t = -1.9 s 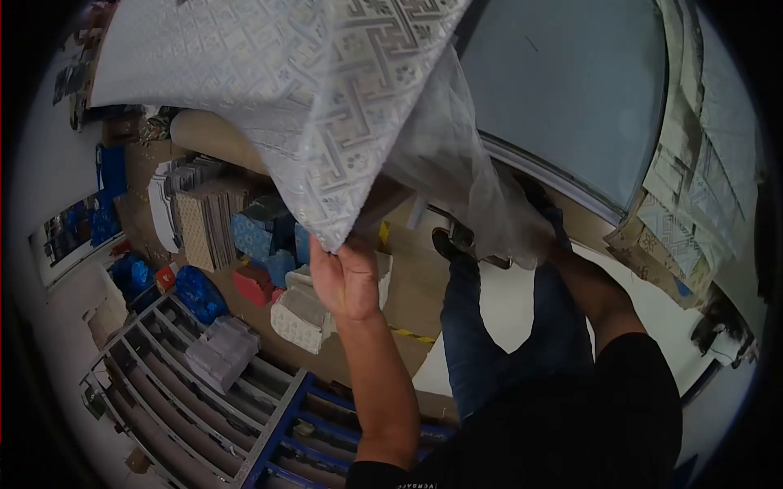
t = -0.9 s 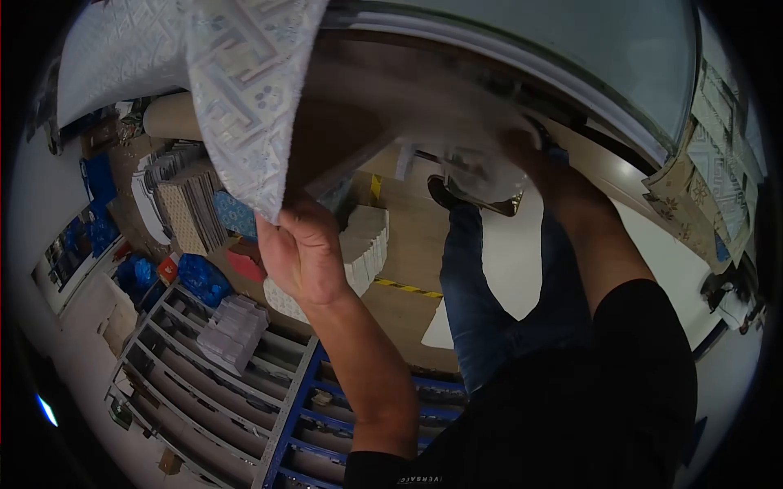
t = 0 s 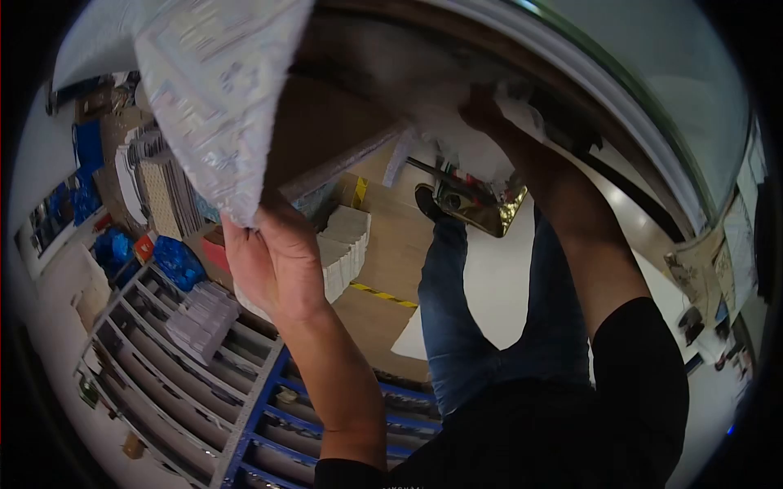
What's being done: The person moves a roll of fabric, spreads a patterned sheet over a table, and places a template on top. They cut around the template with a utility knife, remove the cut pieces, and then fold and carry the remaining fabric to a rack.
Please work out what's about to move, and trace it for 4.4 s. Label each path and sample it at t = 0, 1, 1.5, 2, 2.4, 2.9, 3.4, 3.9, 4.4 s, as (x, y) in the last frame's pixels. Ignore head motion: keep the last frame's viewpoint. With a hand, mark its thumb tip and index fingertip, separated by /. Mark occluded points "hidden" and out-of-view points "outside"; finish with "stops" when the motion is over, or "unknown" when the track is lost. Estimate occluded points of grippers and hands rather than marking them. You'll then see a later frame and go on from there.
white patterned fabric sheet: (208, 73) (280, 89) (255, 133) hidden hidden hidden hidden hidden hidden
translucent white wrapping sheet: (447, 104) (528, 132) (472, 108) (542, 125) (530, 136) (527, 139) (527, 139) hidden hidden
left hand: (220, 192)/(213, 167) (234, 187)/(244, 155) (242, 201)/(254, 168) (505, 153)/(529, 174) (469, 289)/(477, 295) (369, 285)/(375, 292) (576, 348)/(568, 344) (700, 314)/(687, 303) (711, 188)/(698, 184)
right hand: (459, 100)/(460, 83) (481, 102)/(485, 75) (400, 109)/(390, 110) (567, 185)/(563, 173) (564, 218)/(563, 207) (572, 346)/(571, 344) (597, 356)/(592, 353) (730, 250)/(727, 245) (719, 297)/(716, 295)

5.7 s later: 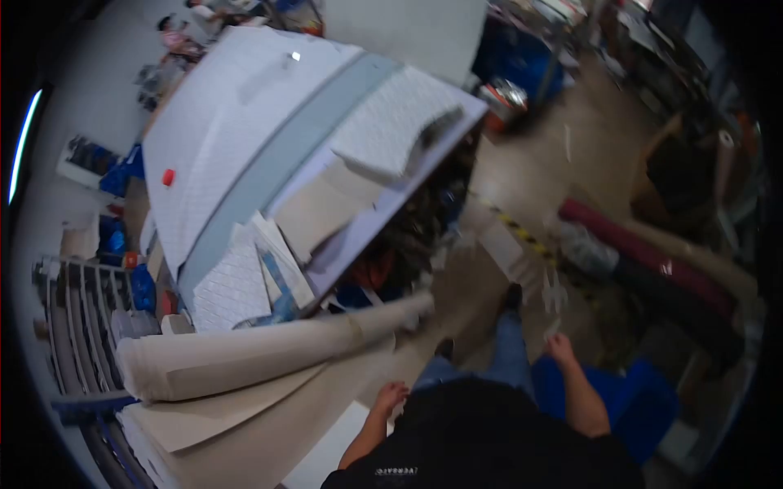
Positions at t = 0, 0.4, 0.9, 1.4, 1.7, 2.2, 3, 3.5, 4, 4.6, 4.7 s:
white patterned fabric sheet: (220, 128) (220, 128) (220, 128) (220, 128) (220, 128) (220, 128) (220, 128) (220, 128) (251, 66) (261, 59) (266, 59)
metal utility knife: hidden (285, 61) (285, 61) (285, 61) (285, 61) (285, 61) (284, 64) (287, 61) (282, 62) (309, 60) (325, 54)
clear acrylic template: hidden (263, 80) (263, 80) (263, 80) (263, 80) (263, 80) (263, 80) (263, 80) (263, 80) (263, 80) (295, 67)
left hand: (399, 391)/(405, 390) (466, 285)/(462, 290) (536, 94)/(532, 94) (462, 38)/(457, 41) (390, 39)/(379, 48) (337, 70)/(342, 72) (348, 71)/(358, 76) (350, 70)/(359, 78) (350, 62)/(358, 70) stops
right hand: (545, 336)/(544, 340) (584, 282)/(584, 286) (596, 181)/(598, 186) (556, 95)/(557, 98) (494, 65)/(494, 68) (344, 32)/(340, 35) (288, 62)/(280, 62) (287, 58)/(284, 60) (285, 58)/(280, 60) (314, 57)/(302, 63) (330, 50)/(320, 58)

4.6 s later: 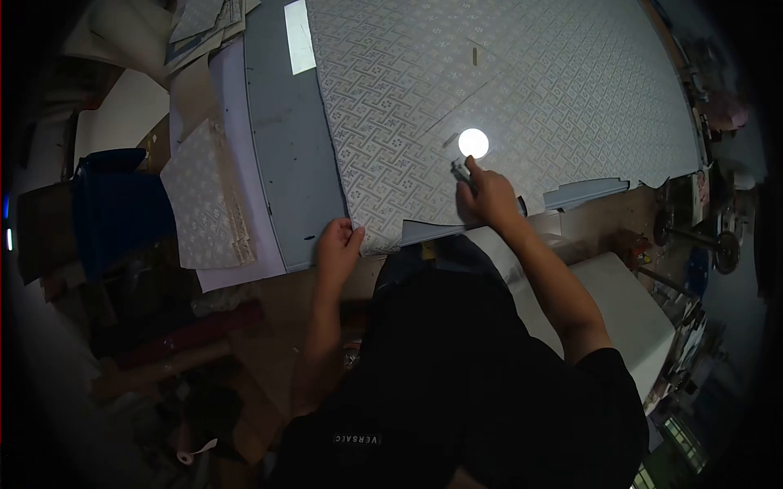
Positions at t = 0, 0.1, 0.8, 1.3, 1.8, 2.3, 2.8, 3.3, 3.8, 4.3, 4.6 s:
metal utility knife: (464, 175) (433, 203) (533, 181) (586, 145) (587, 145) (586, 151) (595, 153) (536, 149) (528, 155) (530, 162) (531, 162)
clear acrylic template: (465, 104) (453, 140) (474, 161) (455, 171) (456, 169) (454, 167) (455, 164) (459, 161) stops
left hand: (362, 228)/(353, 223) (359, 228)/(351, 222) (388, 215)/(364, 196) (401, 199)/(387, 166) (398, 197)/(384, 166) (392, 196)/(379, 168) (397, 191)/(380, 163) (421, 188)/(392, 165) (417, 195)/(390, 172) stops
right hand: (462, 186)/(469, 161) (434, 215)/(434, 189) (525, 191)/(537, 152) (577, 156)/(582, 137) (580, 156)/(585, 138) (577, 155)/(587, 137) (580, 155)/(586, 144) (512, 171)/(523, 161) (497, 186)/(511, 166) stops

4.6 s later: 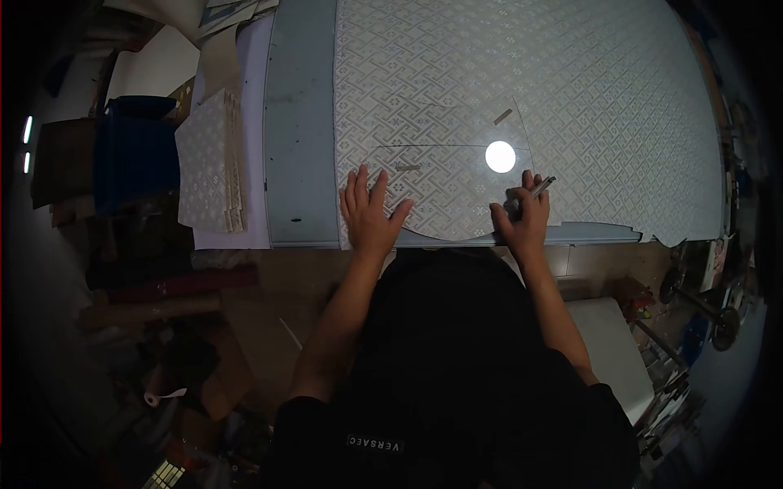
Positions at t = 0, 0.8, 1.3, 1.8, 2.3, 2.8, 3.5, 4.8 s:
metal utility knife: (536, 191) (536, 191) (534, 191) (537, 190) (537, 190) (532, 185) (532, 186) (551, 229)
right hand: (496, 207)/(513, 194) (495, 209)/(513, 193) (494, 210)/(513, 192) (493, 210)/(512, 193) (494, 209)/(513, 192) (495, 210)/(515, 190) (496, 208)/(516, 188) (546, 228)/(547, 224)

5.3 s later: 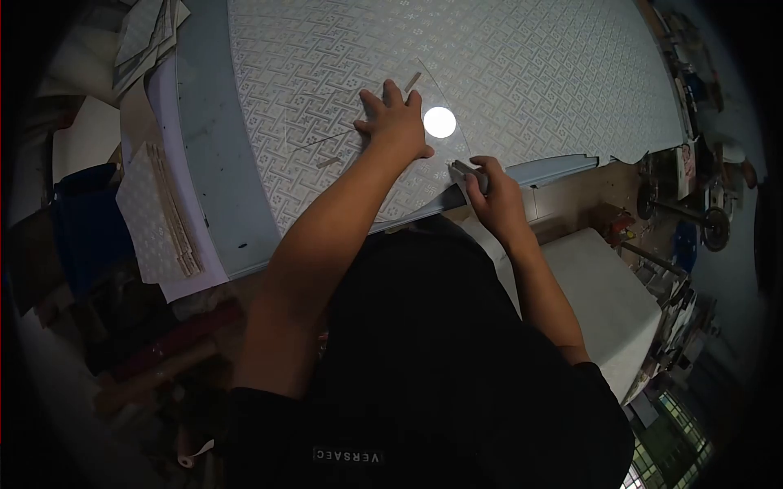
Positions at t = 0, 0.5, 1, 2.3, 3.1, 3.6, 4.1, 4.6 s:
metal utility knife: (467, 174) (462, 175) (459, 174) (487, 159) (478, 137) (431, 59) (432, 54) (415, 45)
right hand: (470, 176)/(478, 167) (458, 183)/(465, 173) (454, 178)/(463, 175) (483, 163)/(493, 157) (472, 137)/(481, 130) (427, 63)/(434, 55) (432, 57)/(438, 49) (419, 52)/(414, 43)

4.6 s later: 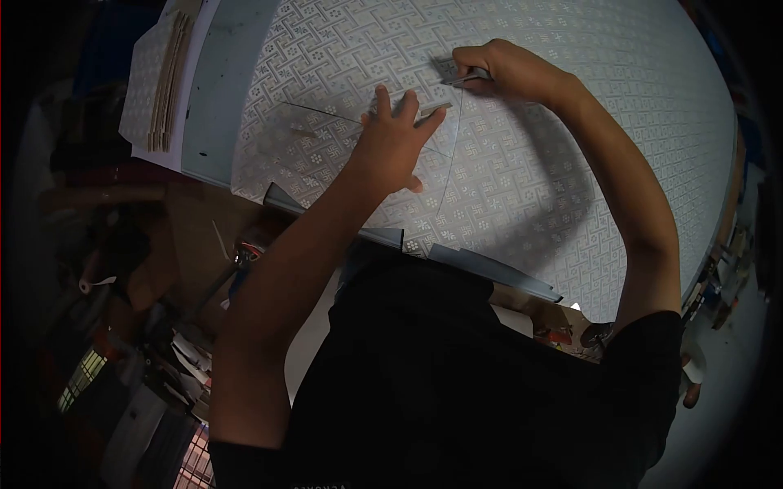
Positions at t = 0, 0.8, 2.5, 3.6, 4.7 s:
metal utility knife: (469, 77) (432, 72) (323, 22) (253, 137) (267, 152)
left hand: (410, 182)/(441, 110) (375, 133)/(331, 80) (375, 134)/(329, 80) (376, 135)/(331, 78) (375, 136)/(337, 84)
right hand: (467, 87)/(468, 74) (431, 84)/(427, 71) (327, 19)/(320, 13) (257, 140)/(248, 138) (267, 151)/(264, 149)

